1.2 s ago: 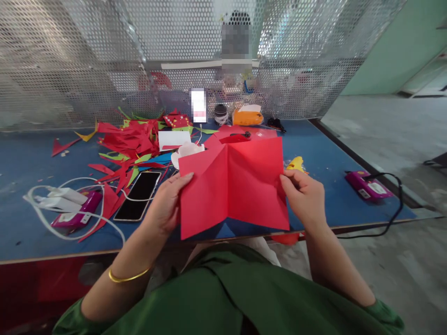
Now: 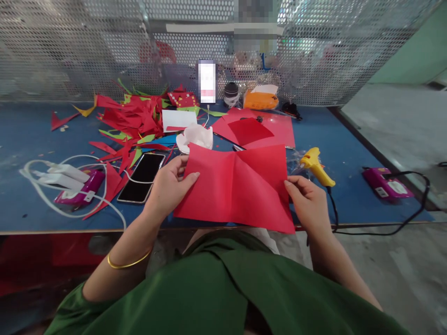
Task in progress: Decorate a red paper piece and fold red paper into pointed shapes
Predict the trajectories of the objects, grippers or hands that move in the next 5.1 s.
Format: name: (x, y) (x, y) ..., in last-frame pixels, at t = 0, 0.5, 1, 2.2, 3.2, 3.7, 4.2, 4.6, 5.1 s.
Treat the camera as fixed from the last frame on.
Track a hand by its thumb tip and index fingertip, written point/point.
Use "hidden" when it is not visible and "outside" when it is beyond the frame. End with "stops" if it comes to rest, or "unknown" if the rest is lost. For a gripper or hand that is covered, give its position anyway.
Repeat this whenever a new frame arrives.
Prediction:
creased red paper sheet: (233, 187) (246, 191) (247, 185) (232, 190) (236, 196) (233, 198) (226, 205) (222, 211) (217, 206)
left hand: (205, 173)/(200, 159) (242, 199)/(247, 189) (229, 240)/(239, 190) (206, 200)/(215, 188) (198, 205)/(211, 198) (195, 210)/(207, 204) (226, 208)/(226, 182) (228, 212)/(227, 179) (208, 183)/(205, 178)
right hand: (285, 182)/(282, 183) (264, 178)/(260, 182) (259, 178)/(258, 176) (253, 218)/(242, 208) (251, 217)/(240, 208) (247, 218)/(235, 207) (226, 217)/(222, 195) (207, 198)/(219, 170) (214, 202)/(225, 170)

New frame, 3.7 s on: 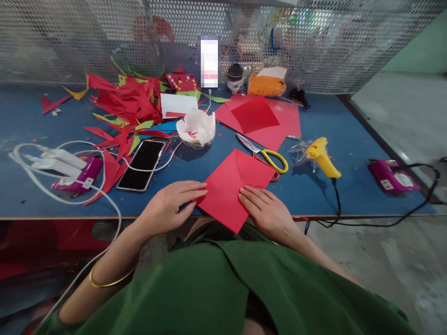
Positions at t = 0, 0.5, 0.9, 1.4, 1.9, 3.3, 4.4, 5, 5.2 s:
creased red paper sheet: (235, 187) (228, 194) (224, 200) (218, 195) (221, 194) (227, 191) (224, 181) (222, 192) (222, 188)
left hand: (196, 198)/(209, 193) (228, 198)/(228, 172) (229, 202)/(229, 169) (209, 172)/(206, 167) (212, 166)/(211, 166) (193, 191)/(211, 185) (188, 201)/(190, 205) (192, 206)/(208, 197) (196, 210)/(209, 192)
right hand: (248, 207)/(237, 197) (228, 206)/(224, 185) (208, 187)/(220, 159) (216, 191)/(226, 160) (220, 165)/(218, 156) (262, 169)/(248, 167) (236, 188)/(235, 190) (239, 204)/(221, 196) (238, 200)/(220, 194)

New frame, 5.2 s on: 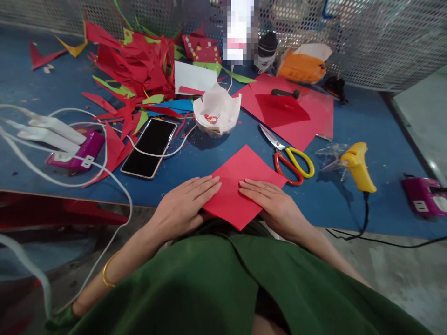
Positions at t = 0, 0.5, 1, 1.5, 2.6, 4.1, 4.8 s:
creased red paper sheet: (239, 186) (241, 175) (235, 176) (235, 178) (292, 151) (259, 157) (245, 165)
left hand: (208, 206)/(223, 188) (211, 202)/(219, 189) (190, 193)/(191, 198) (190, 193)/(193, 190) (240, 130)/(239, 141) (230, 125)/(228, 141) (218, 179)/(233, 163)
right hand: (255, 201)/(236, 192) (252, 192)/(244, 193) (250, 188)/(252, 186) (264, 198)/(251, 192) (327, 153)/(316, 156) (283, 176)/(272, 165) (285, 194)/(269, 178)

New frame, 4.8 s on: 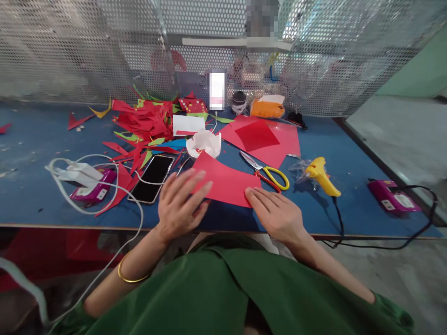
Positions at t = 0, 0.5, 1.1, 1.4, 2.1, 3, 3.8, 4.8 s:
creased red paper sheet: (225, 183) (226, 200) (226, 199) (226, 202) (226, 203) (222, 184) stops
left hand: (206, 197)/(212, 182) (225, 236)/(222, 206) (210, 198)/(208, 179) (202, 235)/(208, 215) (208, 226)/(211, 218) (207, 209)/(215, 200) (226, 237)/(230, 206) (195, 219)/(197, 207)
right hand: (259, 204)/(246, 193) (259, 220)/(244, 212) (254, 225)/(245, 212) (259, 224)/(247, 213) (231, 243)/(224, 213) (236, 206)/(224, 195) (236, 236)/(236, 205) (248, 223)/(250, 208)

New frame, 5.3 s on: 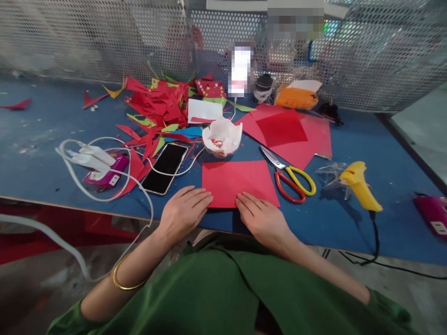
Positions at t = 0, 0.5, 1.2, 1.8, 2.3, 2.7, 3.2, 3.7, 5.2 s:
left hand: (208, 203)/(216, 200) (209, 204)/(216, 197) (200, 187)/(200, 189) (199, 185)/(199, 190) (200, 185)/(197, 189) (198, 185)/(196, 190) (198, 185)/(196, 189) (198, 185)/(196, 189) (229, 227)/(223, 193)
right hand: (244, 211)/(234, 202) (251, 205)/(241, 195) (251, 192)/(255, 189) (253, 197)/(258, 195) (253, 197)/(258, 188) stops

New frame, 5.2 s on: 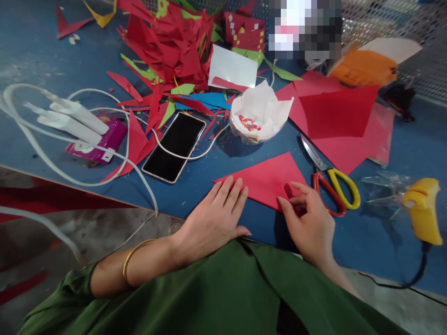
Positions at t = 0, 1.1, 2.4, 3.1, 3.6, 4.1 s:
creased red paper sheet: (265, 181) (271, 181) (276, 182) (278, 185) (283, 184) (359, 103)
left hand: (249, 231)/(246, 189) (248, 231)/(252, 194) (247, 226)/(252, 194) (231, 214)/(231, 186) (244, 189)/(247, 179) (335, 130)/(314, 134)
right hand: (280, 197)/(289, 185) (291, 204)/(298, 191) (277, 236)/(284, 205) (266, 222)/(261, 199) (267, 203)/(258, 191) (355, 139)/(331, 128)

